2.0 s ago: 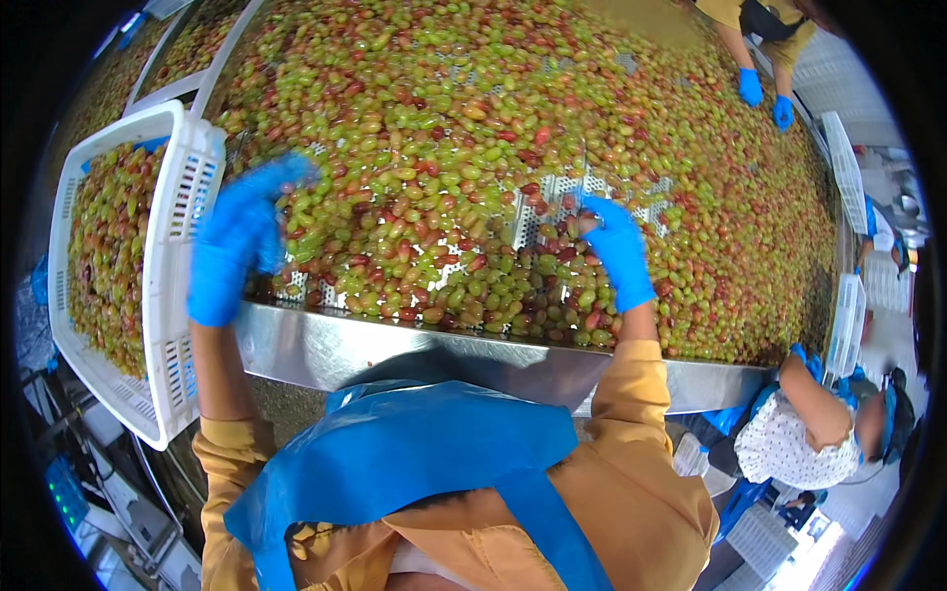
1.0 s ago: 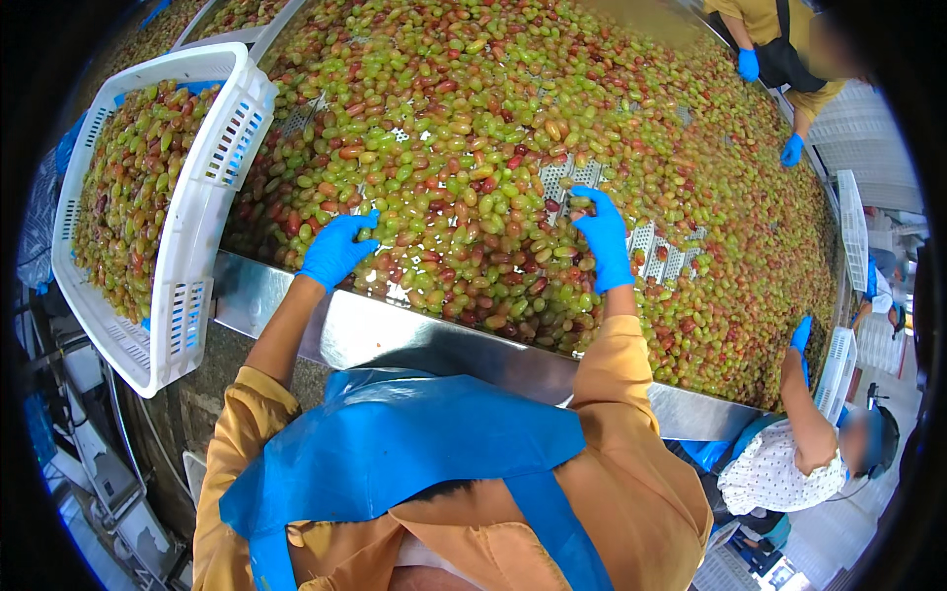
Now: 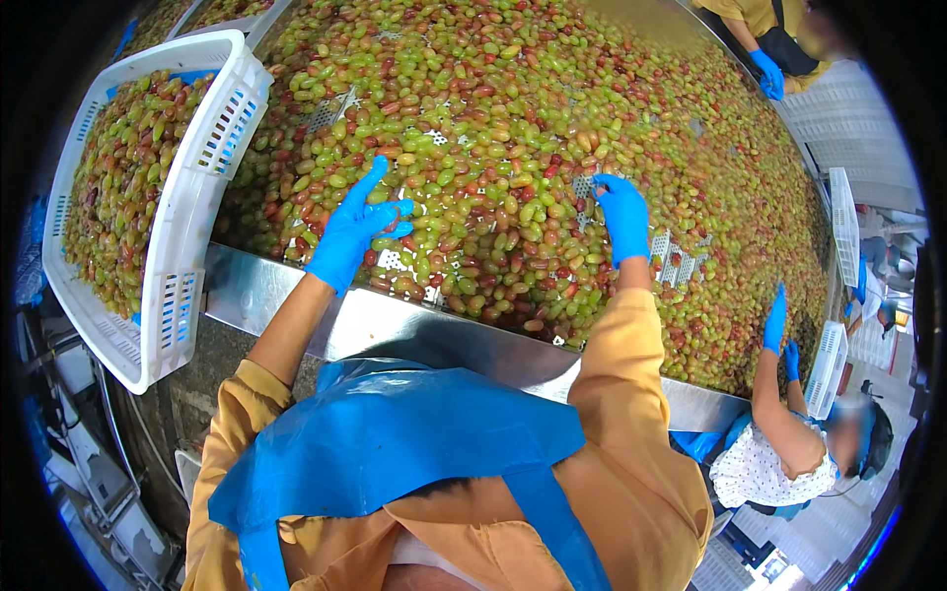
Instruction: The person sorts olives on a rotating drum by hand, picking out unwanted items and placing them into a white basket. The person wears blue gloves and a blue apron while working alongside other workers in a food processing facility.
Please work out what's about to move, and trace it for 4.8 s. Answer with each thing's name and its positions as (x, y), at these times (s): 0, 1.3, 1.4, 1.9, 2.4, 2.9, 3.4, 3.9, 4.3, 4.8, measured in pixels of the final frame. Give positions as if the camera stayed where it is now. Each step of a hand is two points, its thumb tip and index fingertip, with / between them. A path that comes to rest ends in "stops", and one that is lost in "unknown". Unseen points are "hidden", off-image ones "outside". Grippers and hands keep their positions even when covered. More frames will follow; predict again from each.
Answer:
small handful of dark olives: (392, 226) (321, 248) (325, 272) (266, 272) hidden hidden hidden hidden hidden hidden
left hand: (396, 213)/(388, 170) (316, 218)/(354, 215) (331, 248)/(362, 242) (272, 242)/(296, 249) (288, 320)/(295, 310) (52, 275)/(77, 210) (181, 234)/(211, 216) (130, 229)/(161, 197) (102, 203)/(123, 169) (216, 218)/(227, 195)
right hand: (597, 189)/(597, 182) (338, 152)/(332, 131) (306, 176)/(286, 157) (360, 159)/(348, 146) (314, 175)/(303, 164) (352, 135)/(347, 129) (287, 151)/(286, 142) (290, 150)/(296, 139) (229, 198)/(216, 188) (398, 155)/(386, 118)

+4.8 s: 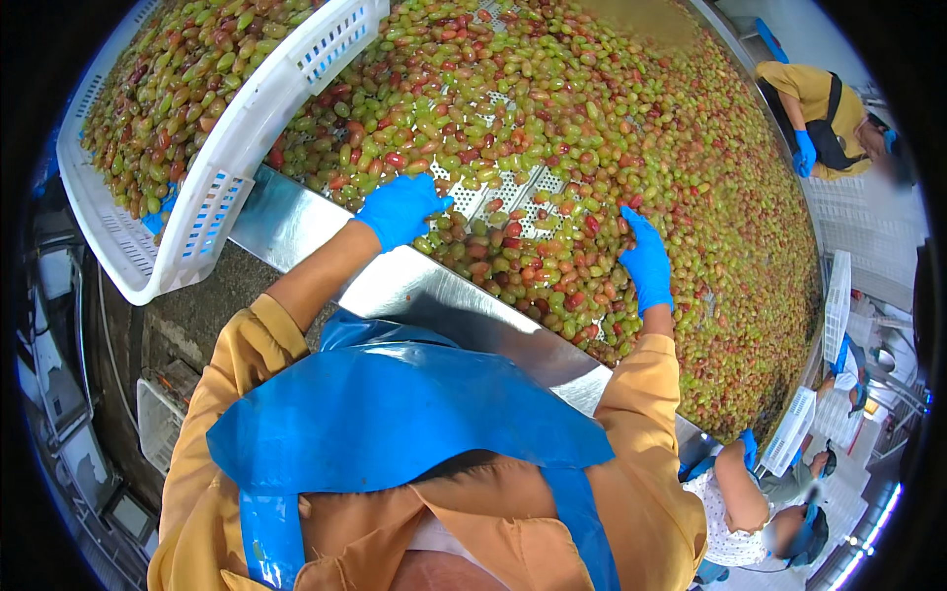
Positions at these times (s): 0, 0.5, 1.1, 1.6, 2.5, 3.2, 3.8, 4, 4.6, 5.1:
small handful of greenish olives: hidden hidden hidden hidden hidden (317, 134) (293, 131) (284, 125) (269, 110) (236, 97)
left hand: (427, 222)/(445, 201) (426, 203)/(440, 185) (426, 179)/(434, 180) (387, 203)/(406, 161) (346, 129)/(364, 130) (317, 113)/(347, 114) (302, 110)/(326, 108) (295, 102)/(321, 101) (267, 84)/(298, 90) (233, 66)/(261, 58)
right hand: (621, 245)/(625, 211) (526, 139)/(515, 131) (424, 172)/(422, 166) outside (493, 78)/(493, 77) (515, 103)/(517, 91) (412, 111)/(410, 93) (540, 106)/(547, 94) (354, 56)/(352, 43) (290, 54)/(290, 50)

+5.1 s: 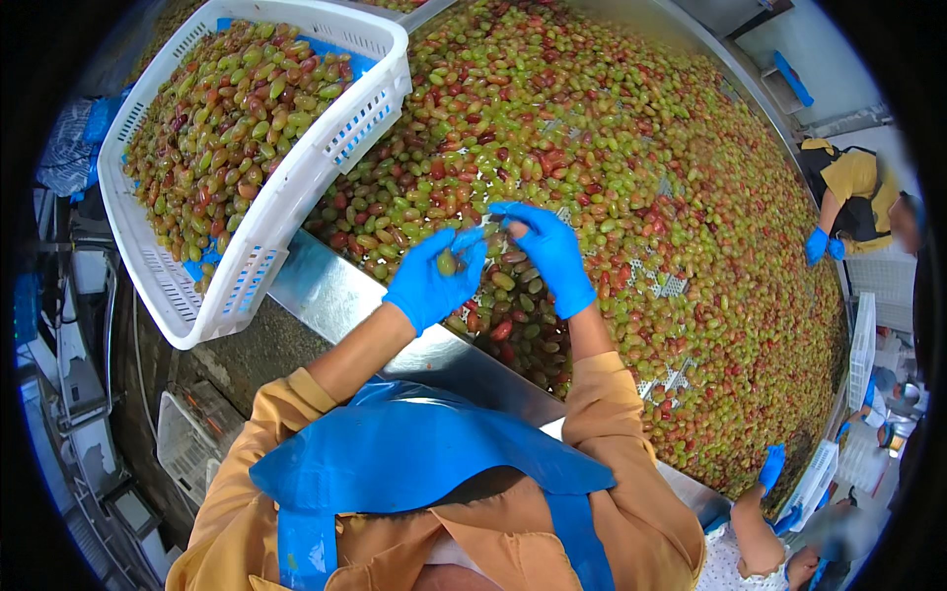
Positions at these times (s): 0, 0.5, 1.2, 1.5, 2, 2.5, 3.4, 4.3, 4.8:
left hand: (439, 216)/(475, 215) (384, 178)/(385, 146) (383, 220)/(382, 200) (387, 236)/(391, 220) (396, 247)/(406, 212) (359, 213)/(376, 171) (323, 150)/(334, 148) (291, 137)/(303, 135) (283, 146)/(298, 144)
right hand: (514, 226)/(505, 213) (422, 247)/(407, 222) (544, 229)/(531, 195) (413, 154)/(395, 135) (395, 229)/(401, 218) (327, 90)/(358, 61) (422, 278)/(434, 285) (381, 274)/(396, 274) (372, 265)/(391, 256)

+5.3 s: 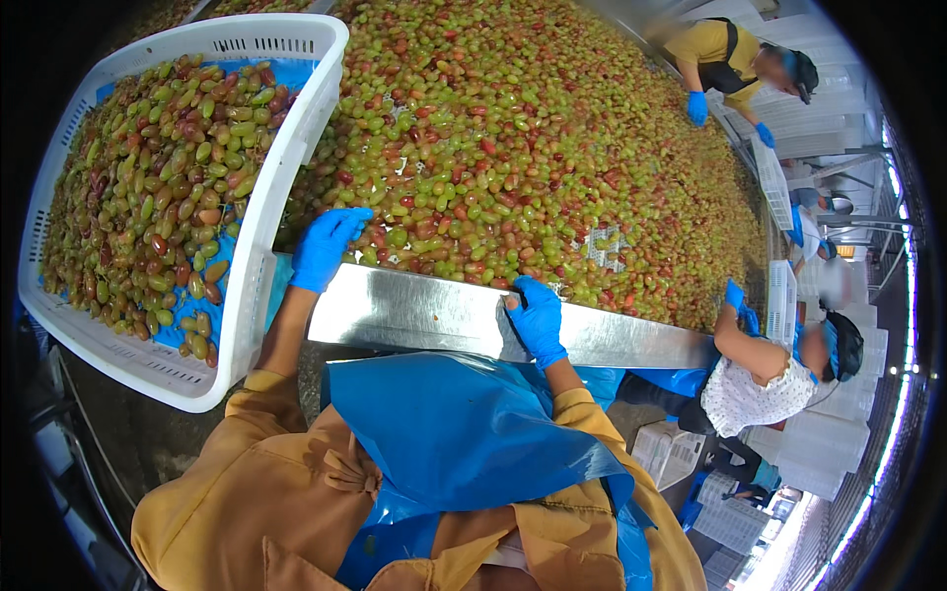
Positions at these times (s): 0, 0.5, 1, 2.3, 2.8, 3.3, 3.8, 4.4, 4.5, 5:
left hand: (356, 217)/(369, 211) (433, 230)/(444, 224) (459, 214)/(474, 213) (422, 186)/(432, 183) (283, 117)/(290, 98) (347, 201)/(354, 189) (363, 236)/(381, 214) (299, 172)/(324, 172) (216, 122)/(246, 98) (311, 116)/(318, 94)
right hand: (507, 299)/(519, 281) (429, 258)/(428, 247) (445, 243)/(449, 229) (436, 196)/(440, 185) (448, 217)/(446, 215) (396, 223)/(395, 223) (381, 226)/(375, 231) (342, 204)/(344, 186) (361, 201)/(362, 184) (389, 179)/(382, 162)

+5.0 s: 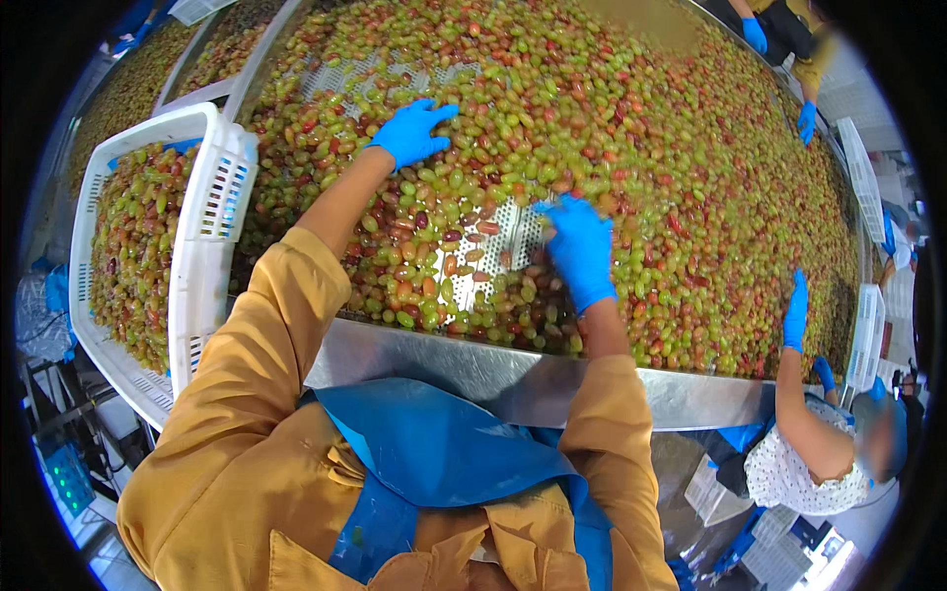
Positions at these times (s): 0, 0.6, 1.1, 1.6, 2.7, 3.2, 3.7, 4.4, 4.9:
left hand: (446, 137)/(452, 107) (456, 183)/(460, 164) (433, 233)/(451, 211) (402, 155)/(410, 143) (403, 155)/(408, 137) (320, 180)/(326, 164) (392, 162)/(405, 155) (396, 143)/(413, 131) (367, 101)/(385, 93)
right hand: (555, 233)/(546, 210) (519, 255)/(513, 240) (479, 273)/(476, 268) (470, 232)/(471, 226) (478, 198)/(461, 181) (440, 193)/(443, 163) (463, 184)/(464, 163) (430, 182)/(420, 165) (412, 173)/(403, 156)

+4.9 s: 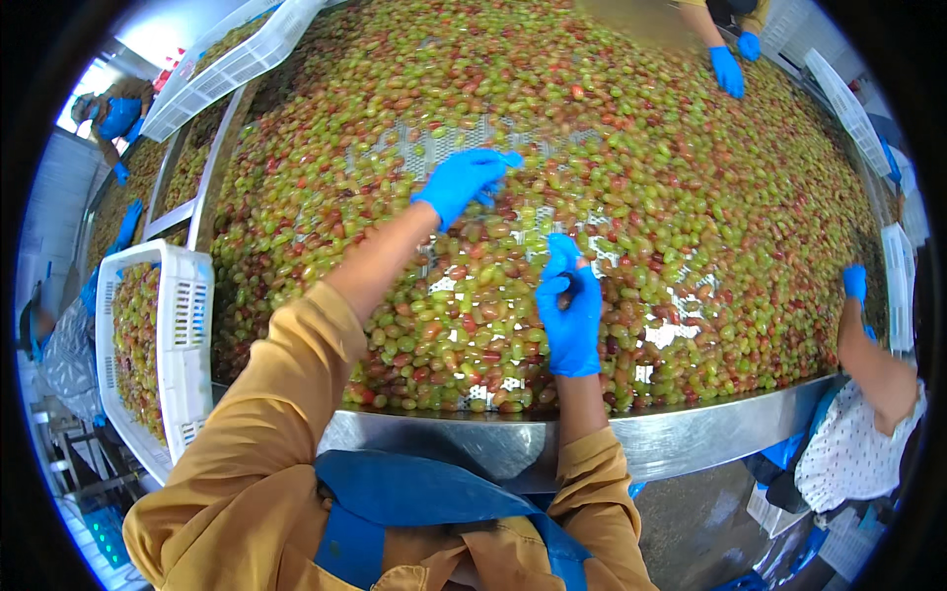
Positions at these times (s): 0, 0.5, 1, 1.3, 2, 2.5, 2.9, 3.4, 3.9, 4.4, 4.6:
left hand: (499, 174)/(511, 165) (413, 281)/(430, 278) (352, 173)/(357, 170) (397, 200)/(389, 200) (315, 324)/(330, 334) (206, 273)/(207, 255) (297, 291)/(294, 270) (261, 284)/(259, 260) (246, 250)/(240, 227) (244, 257)/(239, 230) (245, 259)/(239, 231)
right hand: (586, 258)/(566, 239) (487, 293)/(468, 285) (486, 269)/(466, 265) (471, 264)/(455, 260) (361, 358)/(366, 340) (400, 387)/(393, 374) (382, 399)/(388, 385) (366, 405)/(378, 391) (302, 380)/(293, 357) (440, 285)/(438, 269) (464, 292)/(471, 281)

